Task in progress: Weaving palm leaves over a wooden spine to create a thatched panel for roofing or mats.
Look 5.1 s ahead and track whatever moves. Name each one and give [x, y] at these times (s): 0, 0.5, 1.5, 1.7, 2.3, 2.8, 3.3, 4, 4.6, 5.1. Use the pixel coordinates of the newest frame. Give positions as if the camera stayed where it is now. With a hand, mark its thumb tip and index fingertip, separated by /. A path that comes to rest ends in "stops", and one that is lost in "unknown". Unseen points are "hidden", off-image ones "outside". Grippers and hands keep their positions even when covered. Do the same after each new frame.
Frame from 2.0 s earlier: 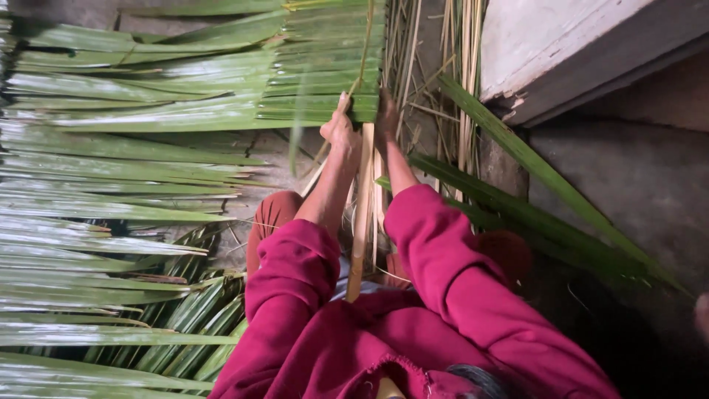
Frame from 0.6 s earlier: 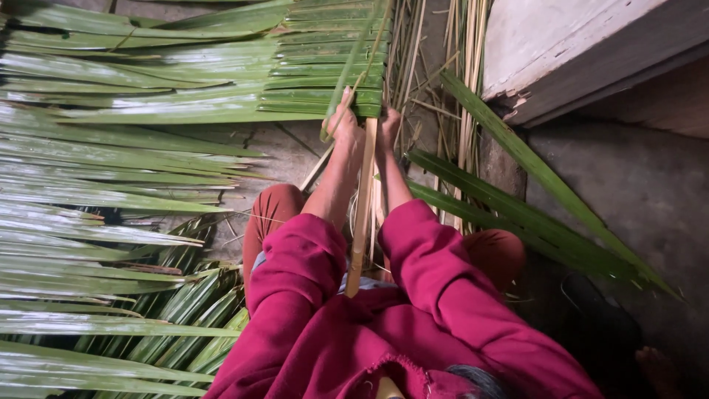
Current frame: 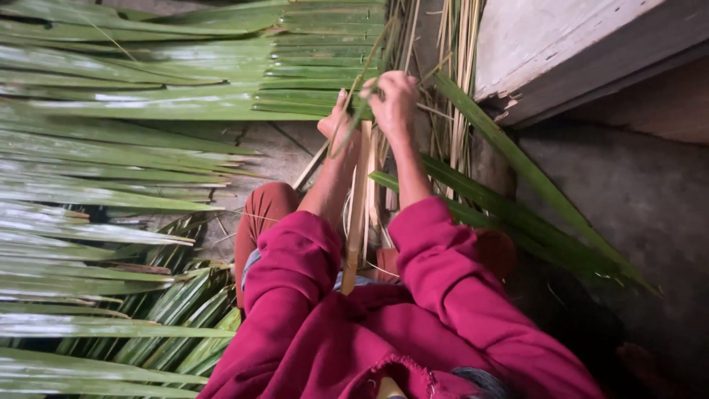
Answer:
palm leaf thatch panel on wooden spine: [310, 64] [305, 64] [299, 59] [296, 62] [300, 62] [297, 67] [302, 70] stops
thin green stitching strip: [366, 72] [349, 62] [357, 45] [356, 44] [355, 46] [347, 55] [346, 57] [342, 64] stops
left hand: [341, 94]/[349, 108] [349, 101]/[343, 109] [335, 96]/[341, 105] [333, 93]/[339, 103] [336, 97]/[340, 107] [340, 96]/[338, 111] [340, 98]/[339, 111] [338, 103]/[337, 124] [343, 102]/[343, 116] [340, 100]/[341, 111]
right hand: [360, 91]/[367, 87] [348, 99]/[349, 96] [363, 40]/[362, 50] [351, 49]/[352, 38] [352, 68]/[348, 61] [343, 109]/[347, 107] [338, 118]/[340, 116] [336, 125]/[339, 136] [328, 128]/[333, 114] [333, 127]/[336, 124]

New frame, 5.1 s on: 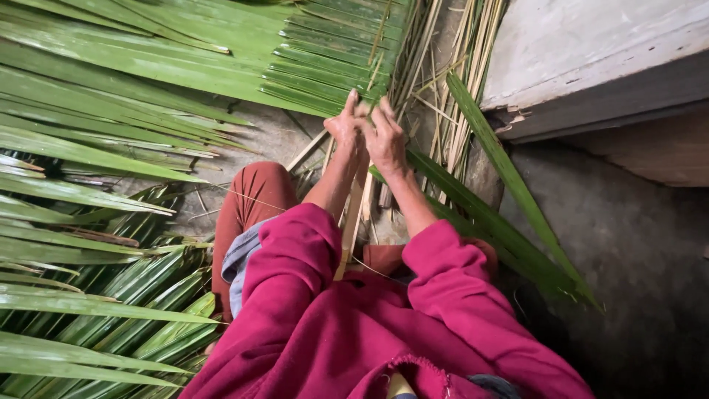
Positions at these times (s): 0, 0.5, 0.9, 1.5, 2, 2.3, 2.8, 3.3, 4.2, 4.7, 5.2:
thin green stitching strip: [377, 61] [378, 59] [385, 78] [410, 92] [417, 92] [417, 92] [413, 93] [416, 92] [360, 66] [348, 61] [349, 52]
left hand: [357, 91]/[353, 102] [358, 99]/[358, 105] [358, 95]/[350, 114] [354, 94]/[349, 113] [349, 97]/[345, 114] [348, 128]/[336, 139] [349, 125]/[351, 90] [349, 121]/[350, 90] stops
right hand: [355, 119]/[359, 115] [349, 124]/[359, 117] [362, 114]/[363, 122] [346, 129]/[354, 106] [356, 123]/[352, 119] [356, 124]/[353, 123] [356, 128]/[356, 109] [355, 124]/[352, 121] [350, 136]/[347, 128] [347, 133]/[343, 131] [346, 131]/[345, 125]

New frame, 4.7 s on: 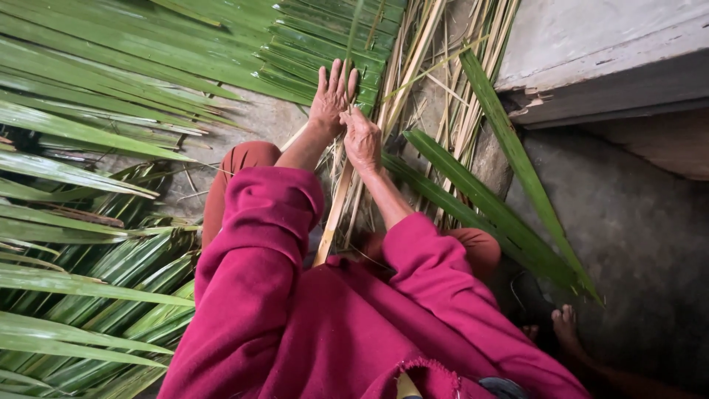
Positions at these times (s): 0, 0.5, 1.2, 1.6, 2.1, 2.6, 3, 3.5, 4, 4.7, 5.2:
palm leaf thatch panel on wooden spine: [314, 47] [314, 47] [321, 48] [320, 57] [324, 67] [324, 59] stops
thin green stitching strip: [353, 39] [366, 23] [363, 89] stops
bunch of green palm leaves: [485, 208] [485, 208] [485, 208] [485, 208] [481, 212] [494, 228] [457, 190] [434, 186] [429, 181] [432, 181] [440, 190]
left hand: [350, 104]/[354, 70] [349, 102]/[356, 66] [351, 157]/[354, 164] [354, 136]/[361, 145] [352, 151]/[350, 148] [361, 173]/[361, 155] [416, 161]/[393, 141] [417, 152]/[406, 139] [404, 151]/[393, 139] [393, 145]/[382, 137] [397, 145]/[398, 138]
right hand: [349, 119]/[345, 116] [348, 117]/[347, 110] [348, 138]/[350, 111] [357, 129]/[355, 113] [416, 176]/[418, 157] [439, 185]/[452, 167] [427, 172]/[442, 154] [419, 181]/[429, 155] [422, 153]/[427, 139] [419, 154]/[421, 146] [438, 141]/[433, 127]

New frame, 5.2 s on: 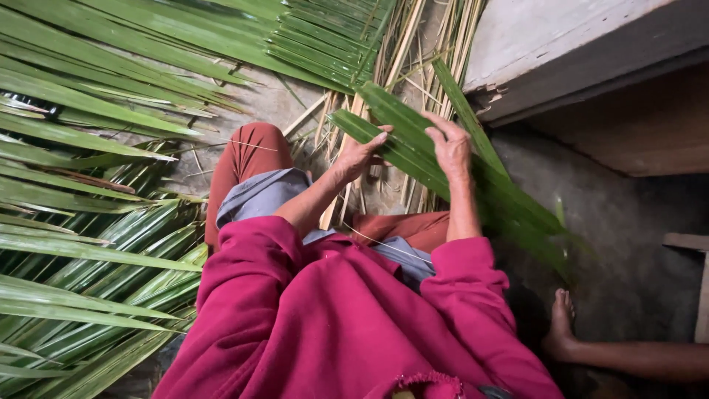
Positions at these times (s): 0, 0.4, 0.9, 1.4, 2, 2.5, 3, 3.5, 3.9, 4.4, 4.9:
bunch of green palm leaves: [438, 166] [429, 164] [427, 156] [388, 115] [382, 111] [376, 110] [379, 110] [380, 111] [376, 114] stops
left hand: [388, 134]/[388, 127] [388, 137]/[385, 131] [373, 122]/[366, 118] [324, 83]/[311, 95] [318, 81]/[306, 93] [317, 75]/[308, 85] [313, 78]/[308, 84] [313, 82]/[308, 88] [315, 82]/[308, 86] [317, 88]/[310, 90] [317, 90]/[312, 93]
right hand: [428, 130]/[424, 115] [413, 137]/[408, 122] [397, 128]/[390, 115] [384, 115]/[387, 102] [373, 102]/[390, 105] [373, 110]/[387, 97] [379, 113]/[376, 91] [385, 111]/[391, 105] [363, 108]/[383, 116] stops

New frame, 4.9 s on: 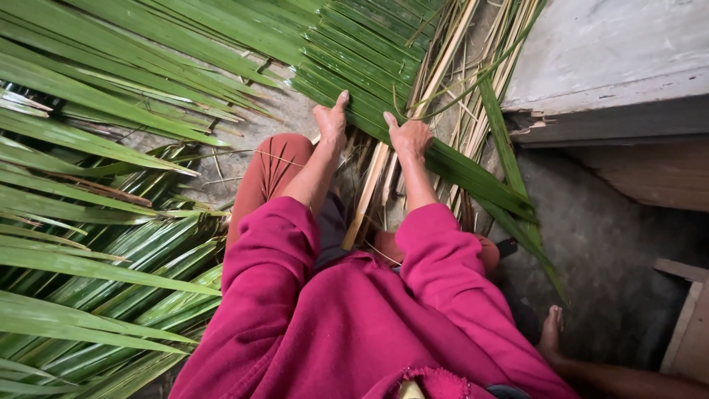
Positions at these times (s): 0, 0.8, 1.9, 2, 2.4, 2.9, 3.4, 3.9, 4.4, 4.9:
palm leaf thatch panel on wooden spine: [357, 44] [359, 43] [367, 31] [368, 31] [371, 26] [392, 21] stops
bunch of green palm leaves: [408, 135] [413, 136] [401, 106] [402, 106] [399, 99] [398, 74] [358, 71] [318, 96] [324, 97] [312, 89]
left hand: [344, 97]/[339, 99] [382, 134]/[374, 141] [391, 94]/[388, 117] [391, 93]/[390, 111] [398, 93]/[394, 107] [415, 76]/[416, 93] [343, 48]/[334, 57] [320, 74]/[308, 95] [319, 87]/[310, 100] [324, 71]/[316, 90]
right hand: [387, 118]/[404, 132] [386, 113]/[406, 125] [400, 92]/[421, 100] [398, 91]/[420, 99] [402, 89]/[418, 92] [432, 66]/[429, 65] [414, 92]/[411, 92] [422, 91]/[418, 89] [419, 91]/[420, 90] [409, 83]/[420, 77]

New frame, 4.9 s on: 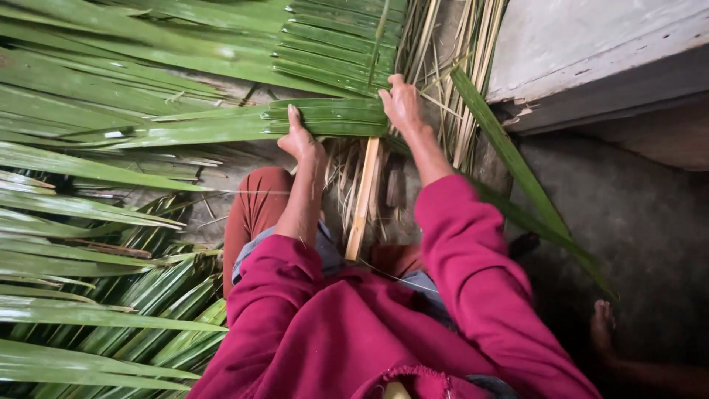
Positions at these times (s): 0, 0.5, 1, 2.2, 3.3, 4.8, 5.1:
palm leaf thatch panel on wooden spine: [330, 47] [330, 47] [330, 47] [327, 77] [324, 76] [323, 42] [321, 24]
thin green stitching strip: [379, 42] [395, 41] [406, 40] [390, 69] [390, 69] [425, 92] [401, 24]
bunch of green palm leaves: [288, 120] [286, 119] [287, 120] [294, 116] [295, 111] [296, 82] [289, 79]
left hand: [293, 100]/[294, 119] [294, 99]/[294, 117] [293, 100]/[295, 118] [294, 96]/[291, 113] [365, 103]/[357, 116] [359, 80]/[360, 92] [358, 79]/[361, 91]
right hand: [381, 91]/[390, 83] [381, 97]/[383, 95] [390, 102]/[391, 89] [384, 107]/[392, 110] [375, 96]/[393, 98] [372, 129]/[376, 148] [412, 19]/[419, 2]

